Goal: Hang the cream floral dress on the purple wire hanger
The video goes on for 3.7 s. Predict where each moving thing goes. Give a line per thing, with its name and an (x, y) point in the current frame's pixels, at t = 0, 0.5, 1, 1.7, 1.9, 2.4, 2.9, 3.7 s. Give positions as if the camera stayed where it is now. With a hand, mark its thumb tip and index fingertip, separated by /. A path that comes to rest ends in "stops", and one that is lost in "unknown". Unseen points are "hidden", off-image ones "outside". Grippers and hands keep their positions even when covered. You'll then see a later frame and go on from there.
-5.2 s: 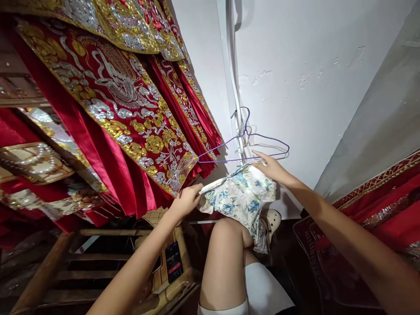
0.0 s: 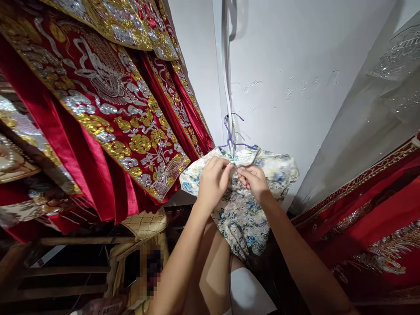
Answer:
cream floral dress: (241, 199) (241, 200) (261, 217) (230, 206) (229, 212) (237, 206) (248, 206) (248, 201)
purple wire hanger: (233, 154) (233, 154) (233, 154) (233, 154) (233, 154) (248, 156) (259, 152) (261, 155)
left hand: (229, 163)/(230, 167) (194, 206)/(197, 201) (266, 241)/(271, 242) (195, 216)/(190, 223) (200, 220)/(191, 234) (192, 170)/(194, 176) unknown
right hand: (237, 170)/(241, 179) (251, 232)/(260, 244) unknown

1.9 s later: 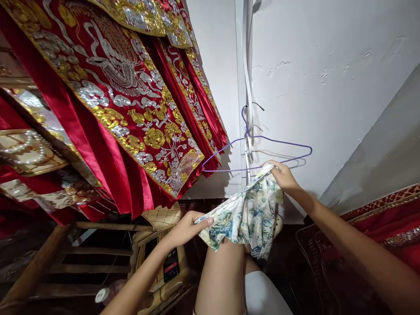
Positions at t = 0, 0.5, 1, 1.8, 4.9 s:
cream floral dress: (245, 214) (256, 209) (268, 209) (267, 203) (256, 187)
purple wire hanger: (253, 150) (266, 153) (279, 150) (282, 153) (253, 144)
left hand: (214, 219)/(205, 233) (206, 166)/(208, 173) unknown
right hand: (268, 168)/(260, 168) (286, 175)/(287, 182) (297, 169)/(304, 177) (296, 180)/(301, 184) (317, 154)/(294, 156)

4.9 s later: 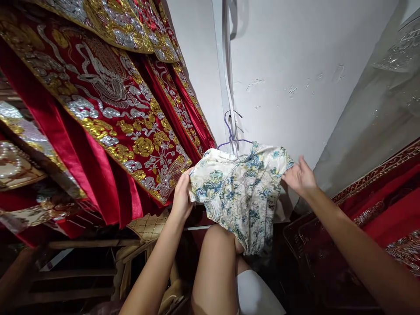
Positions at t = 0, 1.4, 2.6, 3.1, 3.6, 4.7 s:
cream floral dress: (241, 189) (235, 185) (234, 194) (243, 186) (235, 193) (235, 188)
purple wire hanger: (236, 151) (246, 148) (239, 158) stops
right hand: (290, 157)/(273, 159) (263, 177)/(263, 156) (243, 233)/(244, 239) (248, 237)/(246, 241) (252, 147)/(254, 155) (242, 195)/(243, 202)

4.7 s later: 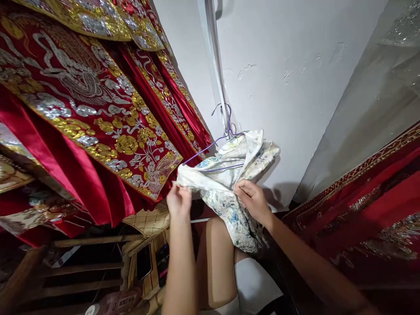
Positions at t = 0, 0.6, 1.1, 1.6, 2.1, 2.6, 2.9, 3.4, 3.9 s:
cream floral dress: (230, 182) (250, 233) (266, 244) (248, 205) (242, 205) (240, 201) (238, 199) (256, 183) (252, 190)
purple wire hanger: (228, 151) (228, 151) (228, 151) (228, 151) (228, 151) (244, 154) (241, 159) (238, 143) (238, 145)
left hand: (181, 183)/(183, 186) (242, 223)/(249, 234) (241, 217)/(246, 225) (234, 213)/(224, 219) (204, 204)/(202, 203) (202, 176)/(202, 173) (208, 157)/(219, 150) (207, 154)/(212, 154) (204, 160)/(215, 163)
right hand: (235, 190)/(237, 196) (260, 207)/(253, 223) (252, 242)/(258, 237) (249, 173)/(240, 171) (258, 169)/(252, 170) (269, 172)/(271, 174) (262, 182)/(254, 180) unknown

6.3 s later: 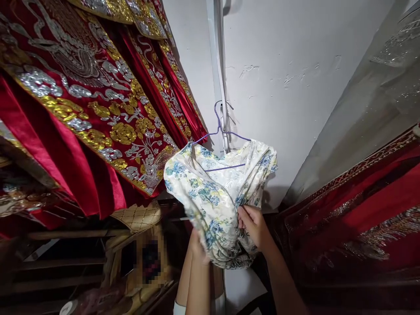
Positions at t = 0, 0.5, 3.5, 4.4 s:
cream floral dress: (220, 197) (215, 193) (237, 232) (232, 193)
purple wire hanger: (222, 151) (219, 149) (219, 149) (235, 148)
left hand: (212, 219)/(214, 213) (209, 225)/(200, 219) unknown
right hand: (237, 209)/(240, 225) (234, 212)/(241, 226) (234, 215)/(242, 217) (255, 162)/(257, 167)

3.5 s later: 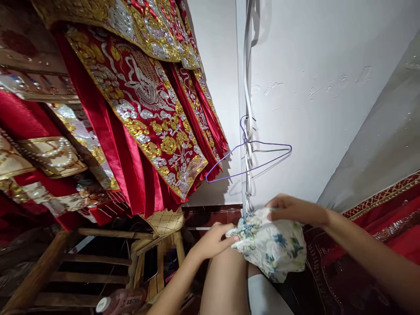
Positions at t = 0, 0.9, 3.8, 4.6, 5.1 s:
cream floral dress: (270, 242) (258, 202) (220, 260) (230, 259) (249, 186)
purple wire hanger: (248, 156) (264, 157) (208, 226) (228, 241) (254, 149)
right hand: (266, 224)/(274, 227) (282, 171)/(284, 176) (253, 277)/(230, 256) (262, 223)/(255, 201) (280, 169)/(288, 143)

